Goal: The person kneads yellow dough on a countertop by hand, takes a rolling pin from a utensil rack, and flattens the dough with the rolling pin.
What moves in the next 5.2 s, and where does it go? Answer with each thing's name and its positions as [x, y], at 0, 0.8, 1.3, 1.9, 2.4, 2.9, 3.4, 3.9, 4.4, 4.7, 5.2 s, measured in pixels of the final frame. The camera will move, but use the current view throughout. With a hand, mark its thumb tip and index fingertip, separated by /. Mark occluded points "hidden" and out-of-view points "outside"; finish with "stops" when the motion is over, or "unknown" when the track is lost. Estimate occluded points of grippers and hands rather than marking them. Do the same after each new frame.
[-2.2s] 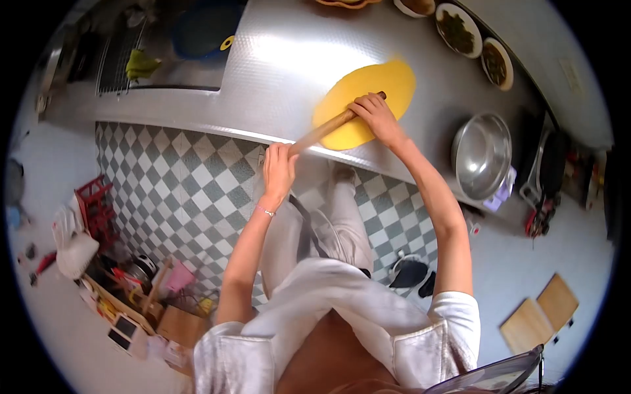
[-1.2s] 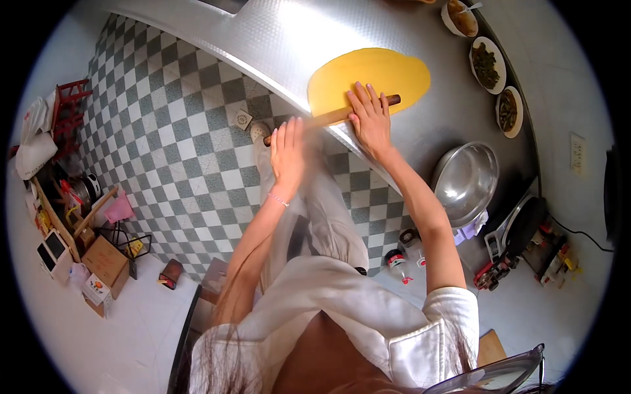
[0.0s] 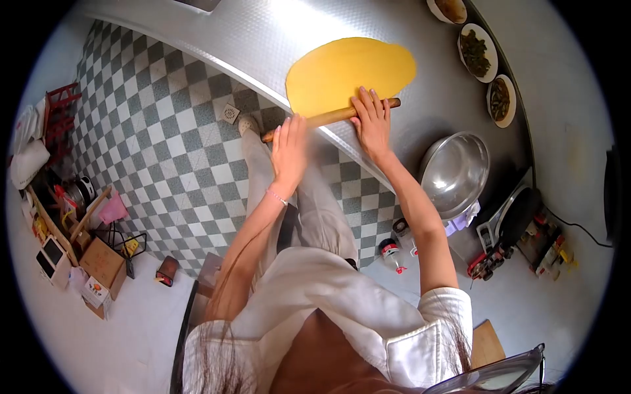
wooden rolling pin: [332, 117] [302, 64] [311, 74] [331, 107] [318, 92] [339, 80] [302, 89] [273, 105] [328, 82] [340, 77] [331, 80]
left hand: [302, 140]/[302, 118] [264, 58]/[241, 39] [275, 79]/[256, 56] [285, 132]/[290, 109] [285, 63]/[305, 53] [347, 41]/[368, 27] [324, 50]/[344, 34] [254, 76]/[274, 63] [341, 41]/[361, 26] [357, 38]/[376, 22] [332, 42]/[353, 29]
right hand: [352, 116]/[354, 97] [303, 38]/[312, 8] [314, 52]/[324, 23] [350, 113]/[355, 93] [326, 125]/[343, 116] [357, 99]/[388, 109] [343, 115]/[364, 117] [279, 140]/[294, 136] [355, 106]/[384, 114] [367, 105]/[396, 114] [347, 110]/[375, 117]

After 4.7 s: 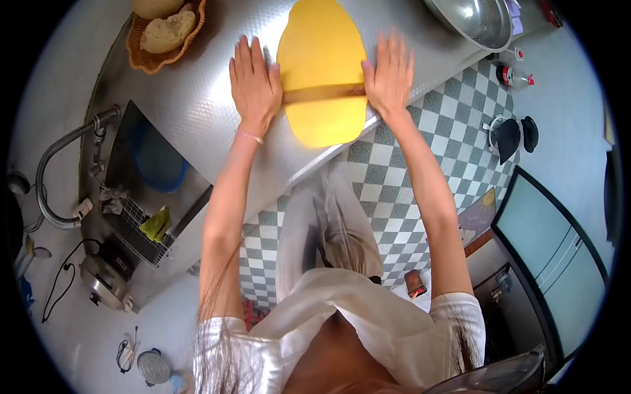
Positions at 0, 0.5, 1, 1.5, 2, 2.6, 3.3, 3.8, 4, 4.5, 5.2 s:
wooden rolling pin: [323, 93] [325, 102] [323, 79] [320, 49] [329, 74] [318, 39] [315, 29] [309, 13] [319, 23] [292, 4] [311, 21]
left hand: [275, 64]/[255, 40] [277, 91]/[263, 65] [273, 70]/[259, 44] [262, 21]/outside [281, 90]/[265, 66] [266, 32]/[248, 11] [272, 28]/[255, 5] [262, 15]/outside [271, 38]/[247, 19] [243, 11]/[213, 1] [292, 67]/[277, 47]
right hand: [363, 69]/[382, 40] [363, 92]/[379, 64] [365, 50]/[373, 24] [364, 15]/outside [368, 51]/[373, 26] [359, 26]/outside [355, 12]/outside outside [348, 20]/outside outside [342, 2]/outside

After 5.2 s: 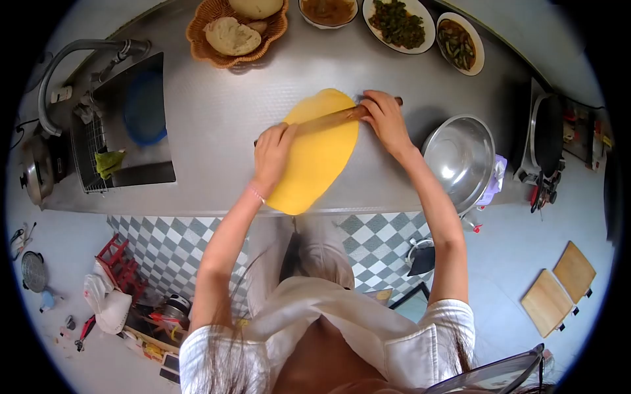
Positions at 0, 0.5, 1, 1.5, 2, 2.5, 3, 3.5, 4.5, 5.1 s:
wooden rolling pin: [329, 121] [312, 122] [297, 120] [301, 125] [331, 141] [322, 153] [349, 123] [343, 129] [323, 148] [303, 190]
left hand: [290, 144]/[292, 124] [288, 145]/[266, 126] [270, 136]/[243, 118] [280, 150]/[258, 128] [306, 179]/[310, 157] [293, 124]/[297, 99] [334, 79]/[345, 54] [309, 114]/[322, 87] [297, 113]/[304, 88] [273, 168]/[278, 142]
right hand: [362, 121]/[362, 105] [320, 77]/[322, 51] [296, 58]/[296, 44] [303, 56]/[304, 42] [352, 125]/[352, 102] [342, 167]/[362, 151] [389, 118]/[412, 107] [378, 133]/[400, 124] [358, 155]/[377, 141] [335, 198]/[354, 185]

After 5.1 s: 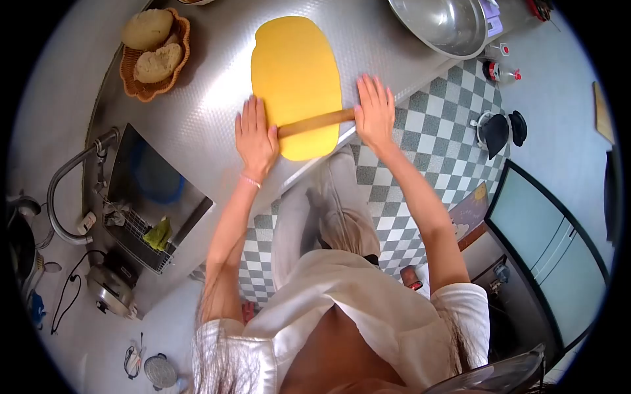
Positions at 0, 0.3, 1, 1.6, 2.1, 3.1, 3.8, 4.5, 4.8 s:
wooden rolling pin: [315, 122] [311, 96] [308, 104] [297, 57] [301, 77] [296, 47] [298, 76] [309, 120] [304, 131]
left hand: [273, 123]/[258, 99] [261, 79]/[245, 55] [271, 120]/[256, 96] [248, 41]/[232, 21] [263, 88]/[251, 65] [261, 55]/[249, 35] [254, 100]/[251, 82] [325, 168]/[308, 168] [312, 164]/[289, 179]
right hand: [353, 109]/[359, 83] [347, 61]/[358, 35] [346, 101]/[350, 76] [334, 38]/[342, 10] [340, 71]/[344, 46] [330, 31]/[334, 3] [350, 73]/[340, 55] [311, 73]/[293, 79] [293, 103]/[266, 100]

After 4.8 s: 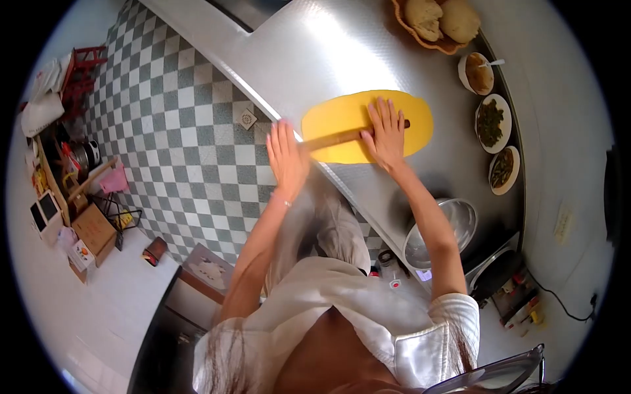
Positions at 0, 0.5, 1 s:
wooden rolling pin: [340, 138] [334, 119] [347, 153]
left hand: [304, 144]/[288, 122] [298, 106]/[285, 83] [307, 167]/[308, 151]
right hand: [365, 129]/[371, 106] [360, 98]/[364, 75] [375, 156]/[371, 140]

